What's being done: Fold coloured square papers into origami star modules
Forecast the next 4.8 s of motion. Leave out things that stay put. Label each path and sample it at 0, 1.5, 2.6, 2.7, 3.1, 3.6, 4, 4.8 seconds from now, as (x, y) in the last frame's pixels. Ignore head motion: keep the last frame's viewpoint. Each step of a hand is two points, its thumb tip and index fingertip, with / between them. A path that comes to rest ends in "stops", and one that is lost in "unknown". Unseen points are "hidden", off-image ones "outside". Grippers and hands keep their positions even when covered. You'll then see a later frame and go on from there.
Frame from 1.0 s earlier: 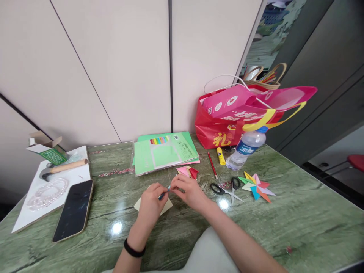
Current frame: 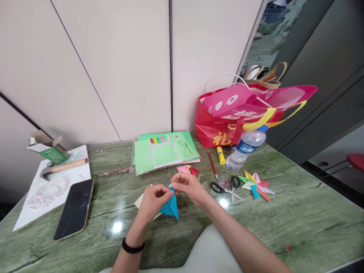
blue folded origami paper: (170, 205) (165, 190) (169, 180) (169, 181) (169, 187) (169, 182) stops
left hand: (175, 192)/(172, 198) (170, 188)/(166, 194) (174, 189)/(174, 189) (174, 189)/(174, 190) (169, 184)/(176, 192) (176, 189)/(176, 192) stops

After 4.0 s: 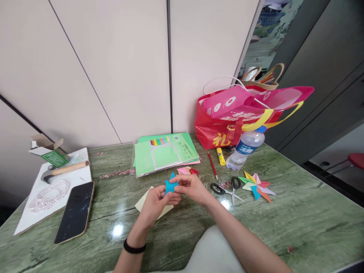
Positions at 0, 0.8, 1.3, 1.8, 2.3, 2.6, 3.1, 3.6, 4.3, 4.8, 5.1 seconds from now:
blue folded origami paper: (171, 184) (169, 184) (167, 185) (169, 188) (167, 191) (166, 190) (168, 189) (165, 188) (165, 187) (167, 191) (166, 196)
left hand: (178, 192)/(178, 193) (176, 191)/(177, 192) (174, 191)/(173, 188) (180, 203)/(177, 187) (169, 185)/(172, 189) (167, 185)/(169, 185) (168, 187)/(167, 182) (169, 188)/(168, 185) (170, 187)/(171, 186) (170, 186)/(175, 193) (170, 187)/(175, 195)
right hand: (173, 190)/(170, 183) (174, 188)/(172, 181) (173, 182)/(171, 181) (173, 189)/(172, 183) (170, 201)/(167, 186) (174, 189)/(170, 183) (178, 184)/(169, 184) (173, 189)/(171, 185) stops

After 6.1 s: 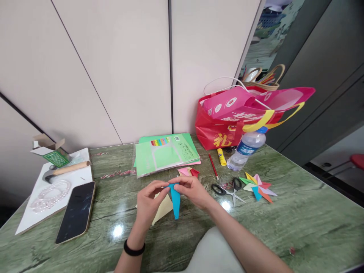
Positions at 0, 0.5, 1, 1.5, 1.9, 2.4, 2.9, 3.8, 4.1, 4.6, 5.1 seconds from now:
blue folded origami paper: (175, 199) (170, 199) (173, 187) (168, 188) (169, 188) (169, 189) (169, 185) (163, 183) stops
left hand: (170, 189)/(170, 187) (171, 189)/(171, 190) (172, 192)/(173, 189) (168, 189)/(169, 185) (169, 189)/(171, 188) (169, 190)/(171, 186) (170, 188)/(164, 178) (169, 185)/(164, 178) (167, 186)/(163, 181) (169, 188)/(164, 187) (168, 186)/(167, 185)
right hand: (174, 188)/(170, 183) (172, 192)/(170, 188) (172, 188)/(172, 186) (174, 187)/(172, 186) (173, 189)/(170, 186) (174, 187)/(171, 188) (179, 183)/(173, 184) (173, 189)/(170, 185) (172, 191)/(171, 191) (172, 191)/(168, 193) (173, 188)/(169, 188)

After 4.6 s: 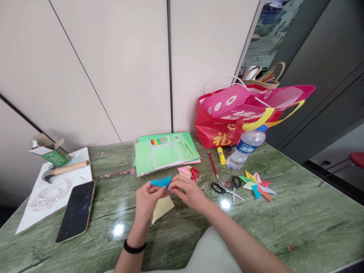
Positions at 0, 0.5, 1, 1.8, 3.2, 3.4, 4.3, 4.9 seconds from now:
left hand: (169, 187)/(164, 186) (168, 184)/(167, 184) (169, 185)/(165, 184) (175, 190)/(172, 188) (166, 184)/(164, 179) (165, 183)/(163, 182) (161, 183)/(155, 176) (161, 183)/(156, 176)
right hand: (172, 190)/(168, 192) (173, 187)/(169, 187) (171, 185)/(175, 171) (170, 188)/(175, 188) (170, 194)/(170, 181) (172, 190)/(172, 181) (174, 183)/(168, 180) (174, 181)/(169, 178)

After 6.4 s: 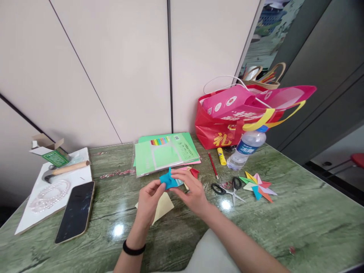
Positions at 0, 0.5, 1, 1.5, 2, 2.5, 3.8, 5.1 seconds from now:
blue folded origami paper: (168, 180) (168, 180) (172, 179) (171, 178) (173, 181) (176, 181) (172, 180) (175, 194)
left hand: (167, 184)/(168, 183) (168, 185)/(170, 183) (172, 191)/(171, 183) (169, 189)/(172, 186) (169, 190)/(173, 187) (172, 191)/(174, 187) (168, 187)/(167, 187) (176, 190)/(173, 197)
right hand: (173, 188)/(171, 177) (172, 189)/(168, 177) (172, 188)/(175, 178) (175, 181)/(175, 176) (174, 185)/(175, 180) (173, 186)/(178, 181) (173, 184)/(171, 179) (171, 184)/(174, 188)

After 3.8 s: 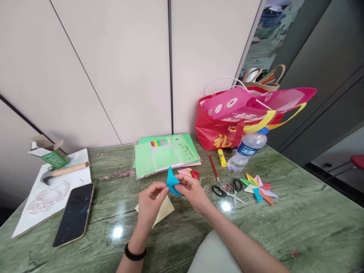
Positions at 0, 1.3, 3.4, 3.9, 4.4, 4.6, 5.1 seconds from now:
blue folded origami paper: (172, 182) (176, 197) (186, 172) stops
pale yellow square paper: (161, 208) (161, 208) (159, 203) (158, 202) (158, 204) (155, 201) (153, 195)
left hand: (169, 189)/(168, 189) (177, 192)/(174, 199) (159, 213)/(161, 186) (155, 211)/(161, 186) (153, 194)/(157, 185) (154, 186)/(152, 183) (152, 182)/(149, 178)
right hand: (173, 186)/(172, 181) (172, 186)/(174, 190) unknown

